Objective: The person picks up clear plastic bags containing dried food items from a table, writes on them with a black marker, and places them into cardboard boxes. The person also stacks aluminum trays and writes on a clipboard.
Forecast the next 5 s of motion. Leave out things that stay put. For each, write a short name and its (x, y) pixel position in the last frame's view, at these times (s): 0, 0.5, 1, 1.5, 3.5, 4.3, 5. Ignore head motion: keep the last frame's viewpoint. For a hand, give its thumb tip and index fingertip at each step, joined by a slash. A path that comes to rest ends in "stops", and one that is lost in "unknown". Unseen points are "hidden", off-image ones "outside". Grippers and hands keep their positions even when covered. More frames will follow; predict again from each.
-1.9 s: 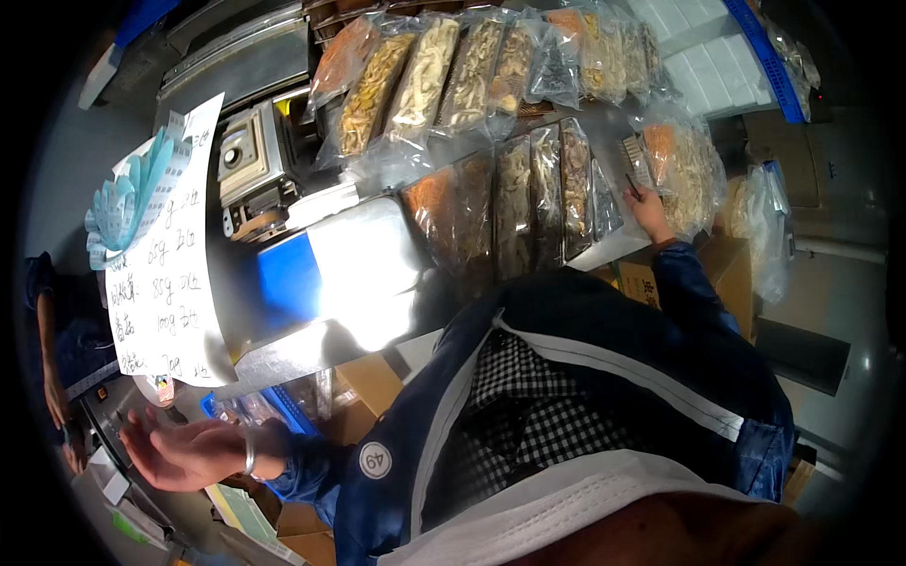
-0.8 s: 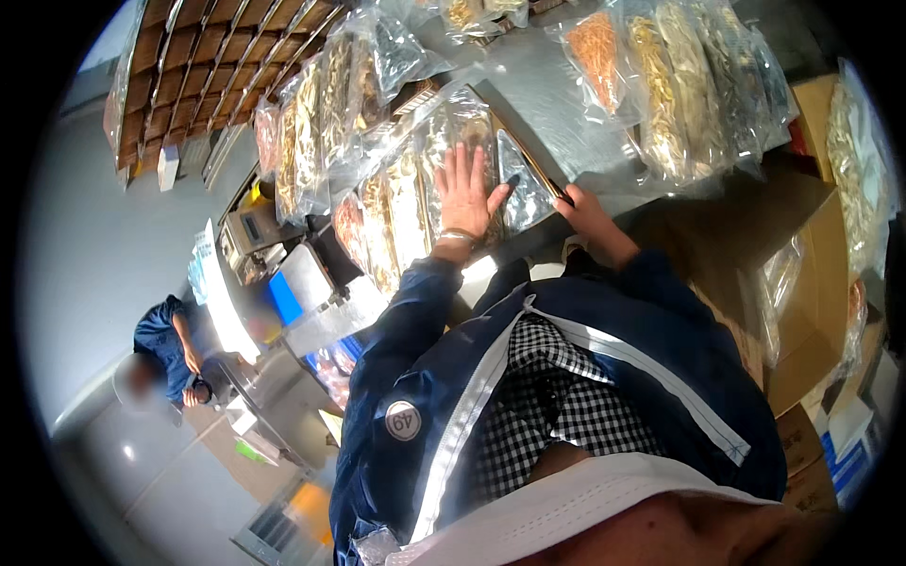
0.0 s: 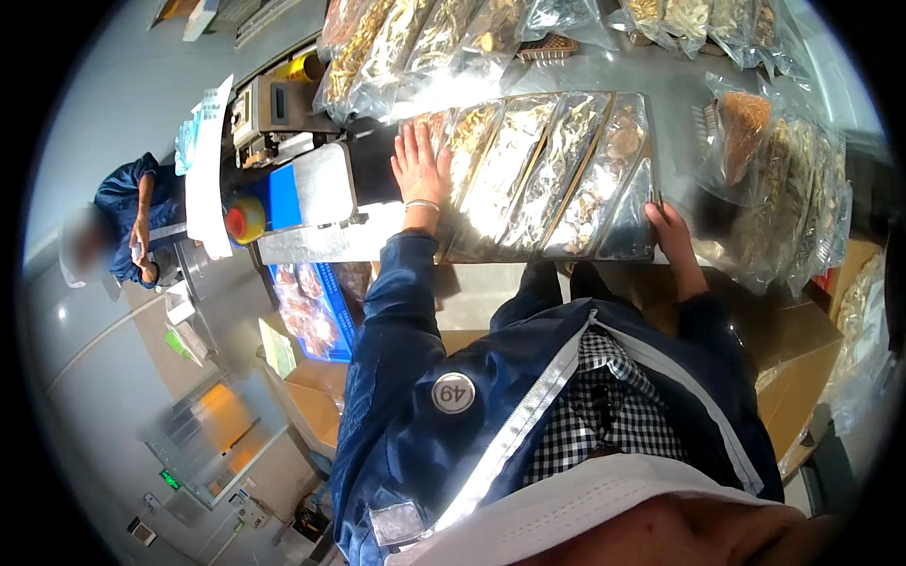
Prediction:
brown tray packed with tucked-in food bags: (531, 177) (531, 177) (528, 174) (544, 219) hidden hidden hidden
brown tray with loose food bags: (446, 35) (446, 35) (446, 35) (446, 35) (446, 35) (472, 20) (499, 55)
clear bag of orange dried strands: (341, 21) (341, 21) (341, 21) (341, 21) (341, 21) (351, 4) (373, 29)
clear bag of yellow dried mushrooms: (354, 54) (354, 54) (354, 54) (354, 54) (354, 54) (374, 27) (410, 49)
clear bag of white dried slices: (395, 40) (395, 40) (395, 40) (395, 40) (395, 40) (420, 17) (452, 53)
left hand: (446, 151)/(421, 125) (451, 128)/(441, 107) (409, 189)/(410, 194) (426, 263)/(450, 254) unknown
right hand: (649, 206)/(643, 210) (651, 206)/(647, 210) (649, 221)/(634, 222) (681, 274)/(673, 237) unknown

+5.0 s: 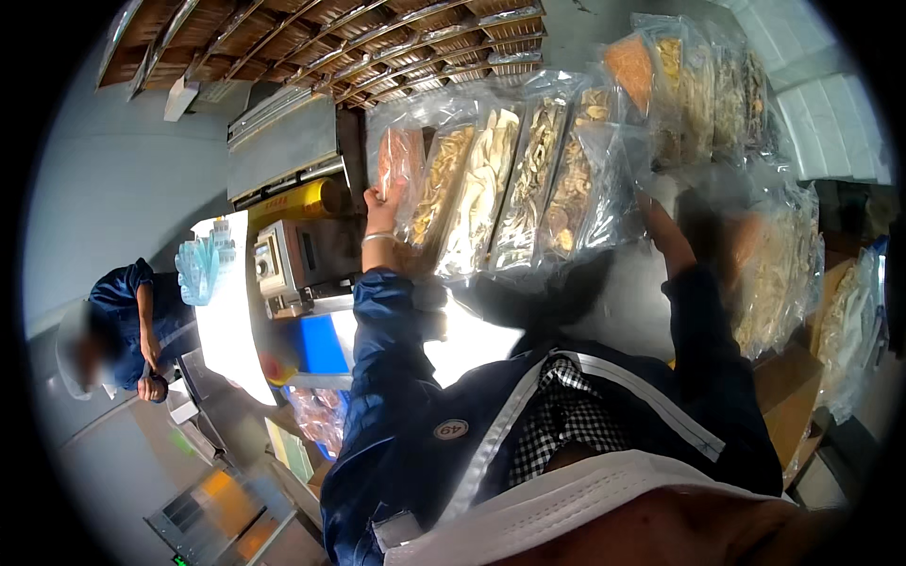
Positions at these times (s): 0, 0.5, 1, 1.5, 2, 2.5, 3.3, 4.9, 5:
black tweezers: hidden hidden hidden hidden hidden hidden (482, 458) (395, 490) (394, 488)
brown tray with loose food bags: (518, 184) (563, 214) (556, 287) (600, 305) (585, 334) stops
clear bag of orange dried strands: (398, 161) (442, 168) (440, 283) (460, 269) (458, 367) (412, 418) (483, 393) (360, 377) (362, 381)
clear bag of yellow dried mushrooms: (439, 187) (494, 219) (498, 317) (524, 314) hidden hidden (484, 455) stops
clear bag of white dried slices: (481, 191) (529, 214) (533, 299) (569, 315) hidden hidden (577, 318) stops
left hand: (400, 177)/(380, 185) (459, 199)/(422, 206) (473, 315)/(455, 303) (475, 333)/(448, 325) (475, 429)/(420, 418) (389, 474)/(362, 438) (497, 452)/(437, 411) (320, 437)/(324, 411) (322, 439)/(325, 414)
right hand: (632, 192)/(626, 201) (671, 223)/(664, 219) (662, 277)/(655, 264) (710, 252)/(709, 255) (505, 373)/(506, 321) (404, 447)/(397, 419) (484, 464)/(478, 454) (384, 493)/(380, 486) (387, 493)/(384, 487)

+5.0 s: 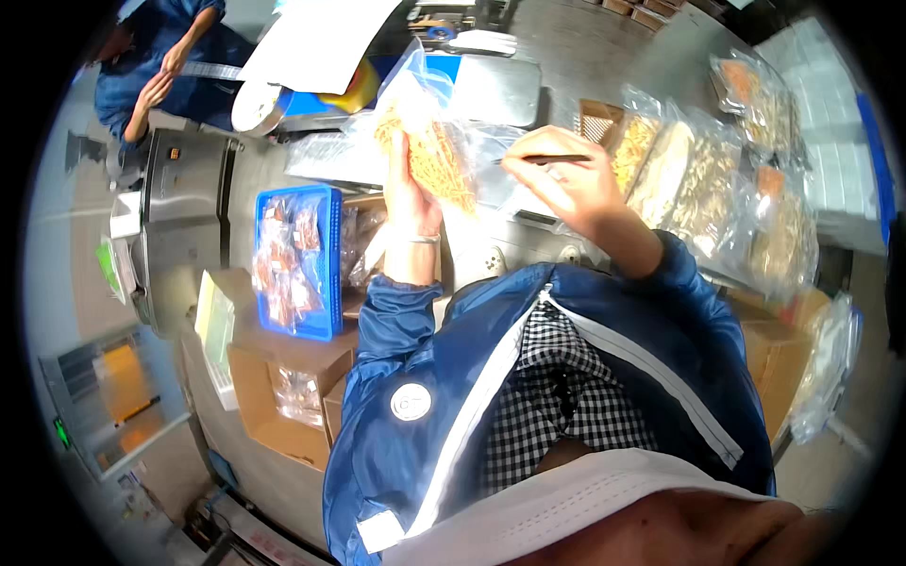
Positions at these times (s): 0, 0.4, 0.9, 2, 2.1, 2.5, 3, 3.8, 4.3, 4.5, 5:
black tweezers: (546, 158) (657, 142) (655, 160) (661, 157) (641, 172) (627, 129) (600, 149) (612, 151) (614, 128) (629, 81) (628, 100)
clear bag of orange dried strands: (429, 150) (479, 138) (586, 223) (569, 200) (562, 198) (572, 153) (564, 187) (523, 161) (531, 114) (570, 100) (595, 145)
left hand: (392, 135)/(412, 116) (486, 138)/(444, 106) (597, 205)/(562, 141) (556, 160)/(550, 140) (548, 150)/(551, 140) (540, 103)/(559, 111) (544, 125)/(547, 117) (464, 97)/(482, 99) (482, 89)/(472, 68) (578, 135)/(552, 79) (589, 177)/(607, 153)
right hand: (517, 176)/(518, 163) (645, 133)/(626, 137) (632, 170)/(634, 177) (640, 168)/(632, 146) (635, 177)/(628, 154) (611, 124)/(614, 119) (586, 150)/(581, 145) (587, 156)/(580, 145) (597, 163)/(583, 112) (617, 114)/(602, 78) (609, 122)/(604, 126)

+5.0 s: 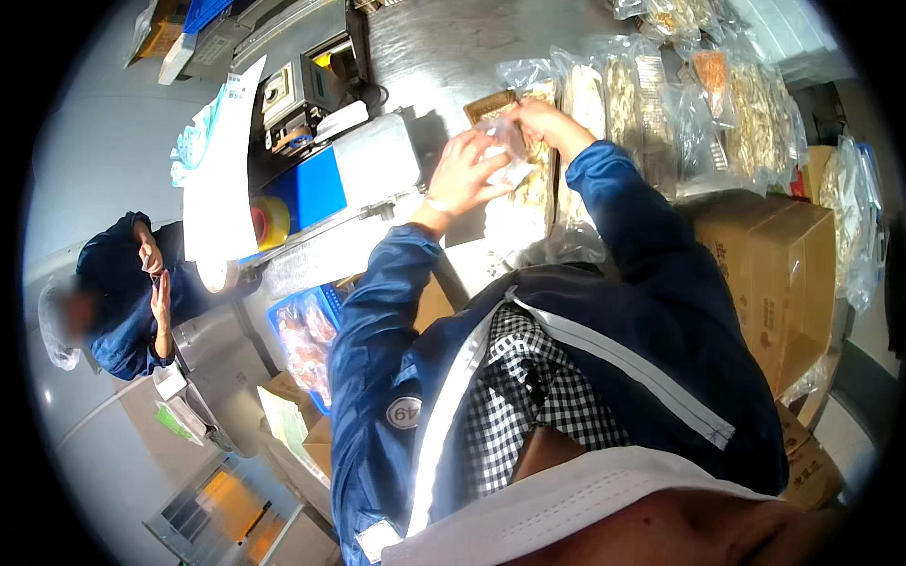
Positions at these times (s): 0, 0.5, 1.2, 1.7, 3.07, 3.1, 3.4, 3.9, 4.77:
black tweezers: (503, 83) (521, 87) (524, 108) (520, 103) (523, 109) (523, 110) (550, 90) (559, 139) (654, 45)
clear bag of orange dried strands: (500, 146) (494, 139) (499, 139) (506, 141) (509, 146) (509, 146) (505, 135) (508, 119) (508, 119)
clear bag of yellow dried mushrooms: (532, 177) (532, 177) (532, 177) (532, 177) (532, 177) (532, 177) (532, 177) (532, 177) (520, 132)
left hand: (505, 187)/(506, 156) (513, 114)/(506, 98) (486, 97)/(494, 105) (498, 113)/(500, 115) (535, 142)/(523, 109) (534, 142)/(522, 111) (532, 138)/(530, 106) (540, 147)/(537, 115) (544, 140)/(502, 95)
right hand: (505, 110)/(505, 114) (515, 91)/(511, 104) (512, 113)/(526, 125) (518, 111)/(529, 114) (527, 120)/(528, 120) (526, 122)/(526, 122) (550, 103)/(553, 97) (554, 150)/(576, 135) (632, 56)/(610, 56)

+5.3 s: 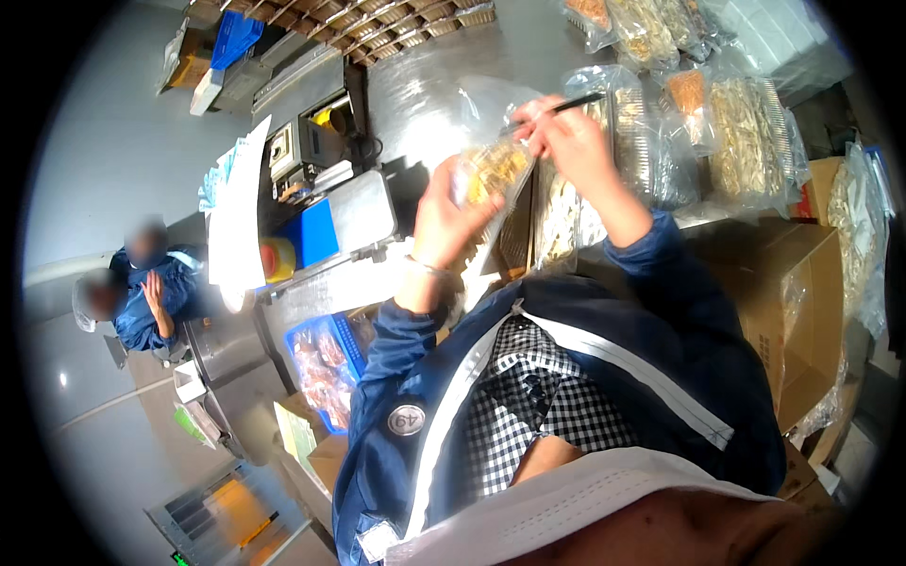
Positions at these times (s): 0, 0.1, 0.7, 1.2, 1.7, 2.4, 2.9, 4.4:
black tweezers: (555, 110) (579, 88) (529, 185) (526, 163) (466, 112) (508, 94) (493, 34) (526, 219)
clear bag of yellow dried mushrooms: (488, 184) (432, 183) (382, 174) (373, 180) (463, 227) (446, 224) (484, 162) (469, 238)
left hand: (496, 195)/(453, 156) (438, 155)/(406, 137) (295, 154)/(310, 136) (292, 163)/(302, 143) (472, 221)/(471, 188) (445, 192)/(434, 155) (428, 68)/(440, 75) (478, 249)/(457, 219)
right hand: (527, 111)/(517, 118) (577, 76)/(550, 81) (494, 187)/(496, 180) (495, 174)/(493, 175) (454, 123)/(476, 108) (495, 110)/(488, 111) (480, 48)/(491, 51) (512, 232)/(515, 219)

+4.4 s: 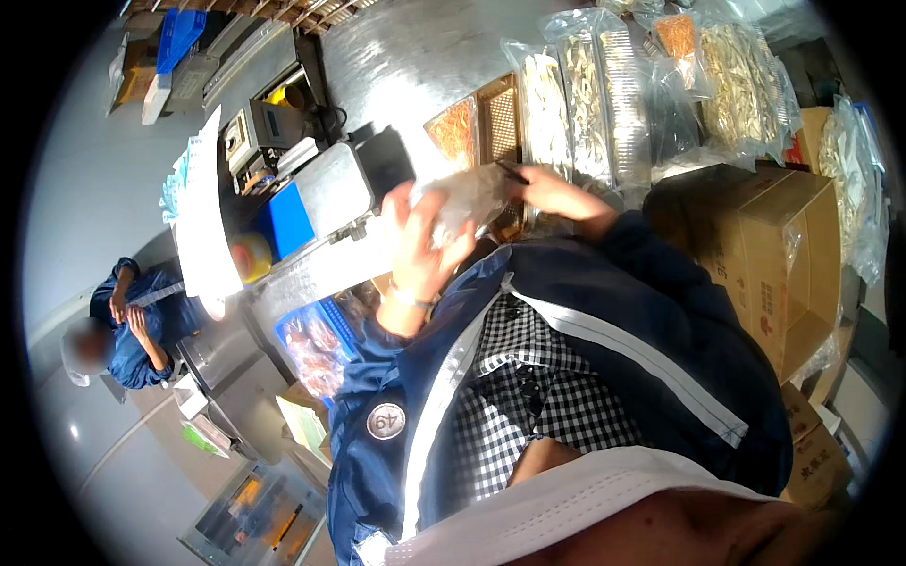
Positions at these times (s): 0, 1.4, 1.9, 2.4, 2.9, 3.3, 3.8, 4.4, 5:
black tweezers: (514, 174) (545, 76) (566, 164) (589, 156) (699, 52) (592, 63) (664, 34) (536, 150) (733, 164)
clear bag of yellow dried mushrooms: (460, 205) (496, 163) (510, 188) (510, 188) (510, 188) (510, 188) (510, 188) (510, 188) hidden
clear bag of white dried slices: (546, 120) (546, 120) (546, 120) (540, 141) (532, 121) (525, 151) (434, 151) (360, 130) (742, 294)
left hand: (473, 218)/(446, 187) (514, 87)/(506, 82) (513, 93)/(488, 66) (533, 85)/(505, 86) (522, 112)/(453, 61) (518, 160)/(452, 97) (401, 86)/(382, 75) (262, 124)/(277, 102) (574, 110)/(582, 62)
right hand: (501, 189)/(501, 175) (539, 85)/(541, 77) (564, 171)/(575, 150) (572, 170)/(564, 143) (686, 32)/(638, 54) (550, 72)/(545, 63) (640, 19)/(616, 21) (511, 146)/(520, 141) (704, 168)/(698, 144)

